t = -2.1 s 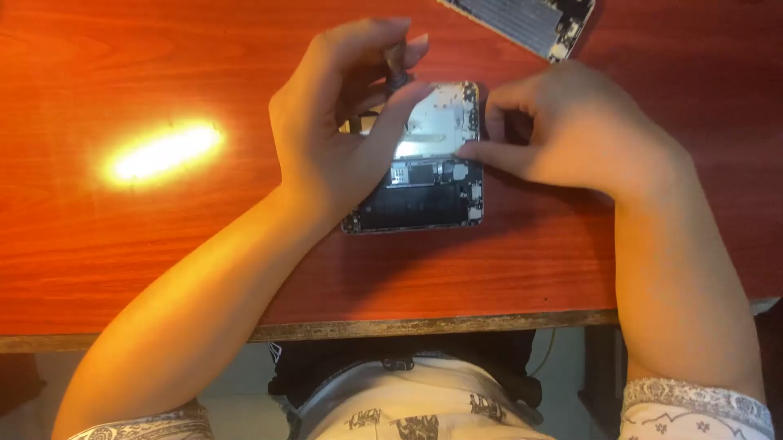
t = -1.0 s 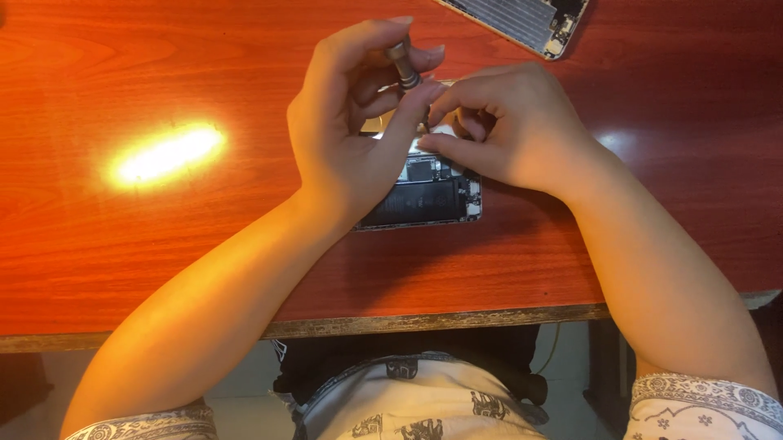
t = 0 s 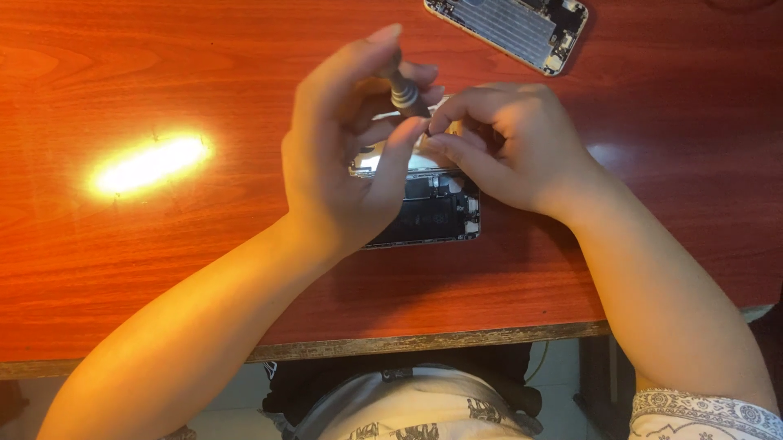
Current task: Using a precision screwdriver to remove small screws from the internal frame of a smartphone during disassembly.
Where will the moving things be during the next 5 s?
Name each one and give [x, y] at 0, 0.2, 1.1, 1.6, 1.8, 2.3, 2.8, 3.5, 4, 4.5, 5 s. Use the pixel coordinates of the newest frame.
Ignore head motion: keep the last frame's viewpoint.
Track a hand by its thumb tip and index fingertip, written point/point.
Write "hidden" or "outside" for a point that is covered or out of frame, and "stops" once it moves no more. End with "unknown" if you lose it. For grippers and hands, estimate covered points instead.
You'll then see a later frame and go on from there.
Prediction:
silver precision screwdriver: [406, 98] [401, 94] [398, 94] [405, 100] [407, 101] [409, 104] [403, 98] [404, 97] [416, 105] [403, 98] [450, 169]
left hand: [417, 120]/[386, 45] [417, 118]/[377, 42] [415, 116]/[363, 49] [426, 123]/[379, 46] [424, 126]/[386, 51] [425, 125]/[392, 55] [420, 122]/[373, 49] [420, 123]/[374, 54] [433, 129]/[397, 57] [421, 123]/[377, 63] [452, 183]/[455, 129]
right hand: [427, 144]/[438, 141] [426, 143]/[438, 142] [422, 152]/[438, 136] [420, 152]/[436, 141] [423, 151]/[436, 142] [422, 152]/[433, 143] [437, 158]/[437, 126] [424, 160]/[442, 157] [428, 158]/[437, 151] [460, 146]/[466, 132] [462, 195]/[511, 174]

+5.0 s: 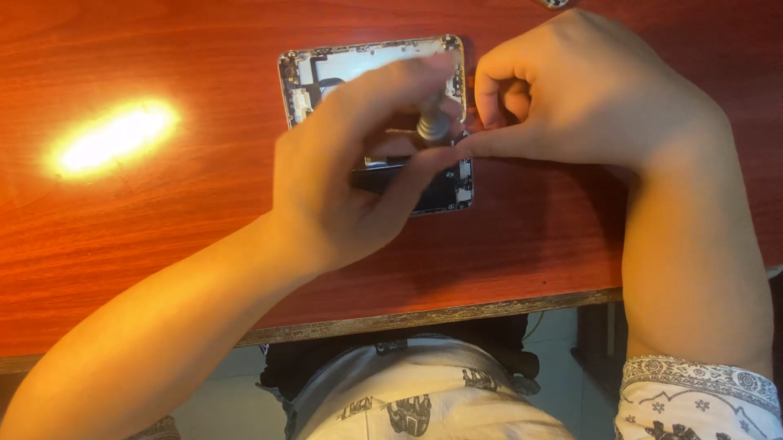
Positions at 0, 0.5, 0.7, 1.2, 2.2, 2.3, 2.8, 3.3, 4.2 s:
silver precision screwdriver: [432, 126] [454, 135] [457, 136] [451, 137] [462, 169] [462, 169] [393, 87] [382, 84] [459, 172]
left hand: [437, 143]/[435, 74] [456, 150]/[470, 84] [461, 148]/[473, 86] [452, 151]/[467, 87] [467, 190]/[480, 122] [468, 189]/[481, 122] [410, 111]/[350, 34] [403, 102]/[321, 22] [471, 192]/[474, 129]
right hand: [452, 158]/[508, 131] [481, 135]/[502, 131] [486, 134]/[505, 130] [476, 136]/[495, 132] [486, 140]/[521, 136] [495, 141]/[518, 136] [462, 153]/[512, 138] [459, 152]/[511, 139] [474, 144]/[509, 137]

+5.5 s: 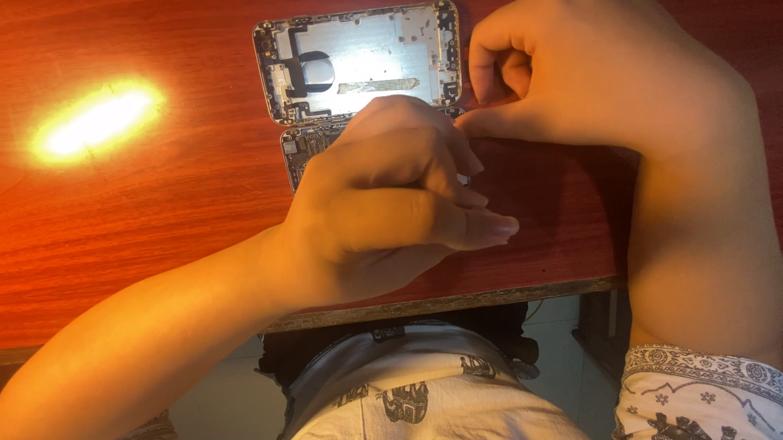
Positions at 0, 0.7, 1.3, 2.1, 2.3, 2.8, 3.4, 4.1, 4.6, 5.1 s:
silver precision screwdriver: hidden hidden [479, 187] outside outside [343, 3] [349, 8] [343, 8] [334, 27] [349, 47]
left hand: [496, 208]/[494, 237] [513, 231]/[515, 265] [476, 173]/[546, 193] [349, 17]/outside [354, 23]/outside [378, 34]/outside [389, 49]/outside [383, 46]/outside [373, 58]/outside [374, 81]/outside
right hand: [464, 130]/[503, 113] [477, 130]/[505, 113] [462, 124]/[507, 111] [445, 97]/[472, 88] [438, 96]/[461, 85] [402, 103]/[410, 74] [392, 99]/[408, 89] [390, 102]/[406, 85] [417, 105]/[452, 107] [445, 129]/[504, 116]

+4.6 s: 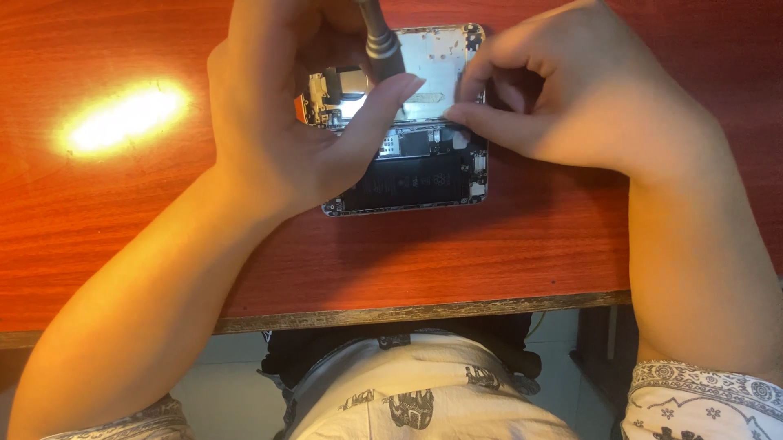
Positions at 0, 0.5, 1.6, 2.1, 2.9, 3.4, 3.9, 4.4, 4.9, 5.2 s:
silver precision screwdriver: [384, 49] [391, 66] hidden [423, 104] [483, 173] [491, 224] [502, 220] [472, 167] [486, 180] [485, 184]
left hand: [414, 76]/[362, 16] [410, 97]/[378, 21] [441, 138]/[420, 154] [420, 119]/[432, 51] [484, 196]/[513, 140] [492, 233]/[523, 246] [505, 217]/[547, 235] [466, 179]/[493, 120] [487, 200]/[517, 143] [487, 199]/[516, 149]
right hand: [444, 120]/[477, 123] [469, 143]/[525, 134] [472, 139]/[520, 131] [471, 140]/[519, 130] [496, 139]/[516, 133] [464, 146]/[516, 138] [468, 146]/[514, 139] [491, 136]/[525, 141] [507, 138]/[525, 138] [506, 140]/[517, 141]

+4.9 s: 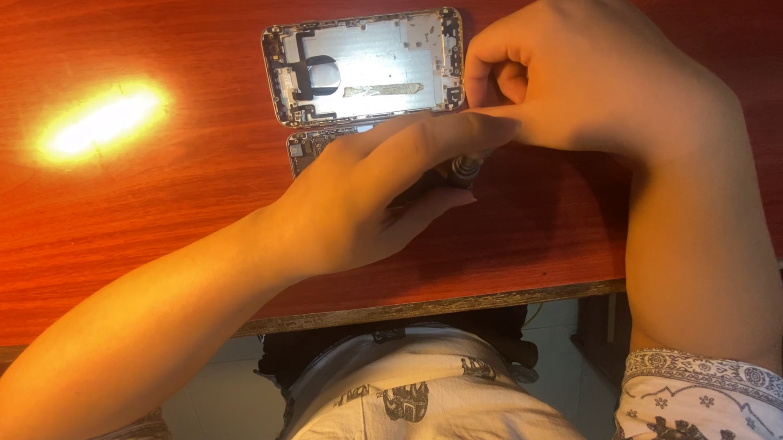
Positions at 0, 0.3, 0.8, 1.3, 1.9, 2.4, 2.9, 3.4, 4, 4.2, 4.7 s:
silver precision screwdriver: [465, 167] [463, 171] [467, 181] [463, 173] [465, 174] [465, 169] [433, 130] [343, 20] [355, 46] [383, 75] [379, 69]
left hand: [468, 188]/[494, 126] [467, 187]/[493, 132] [468, 189]/[502, 149] [466, 187]/[494, 140] [468, 188]/[498, 138] [466, 186]/[496, 132] [440, 155]/[445, 75] [376, 53]/outside [384, 82]/[337, 16] [394, 110]/[403, 12] [391, 105]/[386, 2]
right hand: [489, 124]/[507, 123] [487, 125]/[499, 126] [461, 123]/[499, 126] [481, 124]/[501, 125] [471, 124]/[498, 127] [468, 133]/[506, 126] [454, 124]/[499, 120] [413, 116]/[416, 75] [423, 72]/[435, 73] [422, 81]/[433, 74] [422, 90]/[431, 76]

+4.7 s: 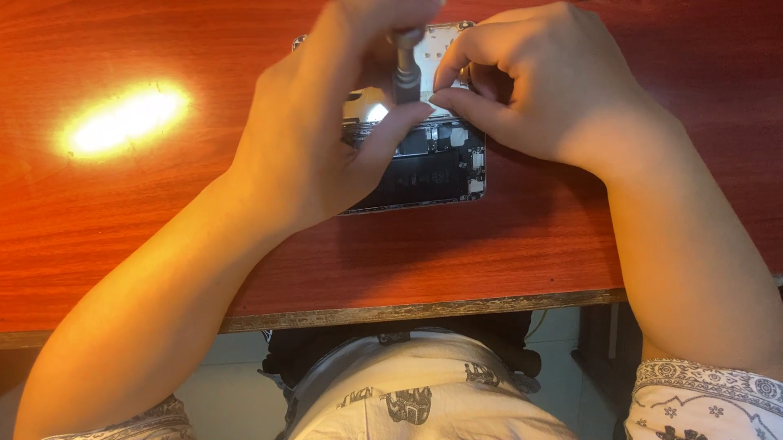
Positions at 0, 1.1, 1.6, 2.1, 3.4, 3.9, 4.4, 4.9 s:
silver precision screwdriver: [407, 77] [357, 9] [353, 7] [353, 8] [480, 167] [487, 168] stops
left hand: [416, 111]/[420, 16] [383, 29]/outside [379, 36]/outside [385, 40]/outside [489, 186]/[506, 127] [497, 192]/[520, 133] [492, 187]/[516, 128] [494, 184]/[521, 131]
right hand: [441, 98]/[450, 85] [410, 92]/[435, 69] [420, 71]/[442, 70] [417, 90]/[441, 66] [512, 142]/[534, 141] [481, 138]/[542, 135] [501, 145]/[551, 134] [506, 140]/[541, 140]

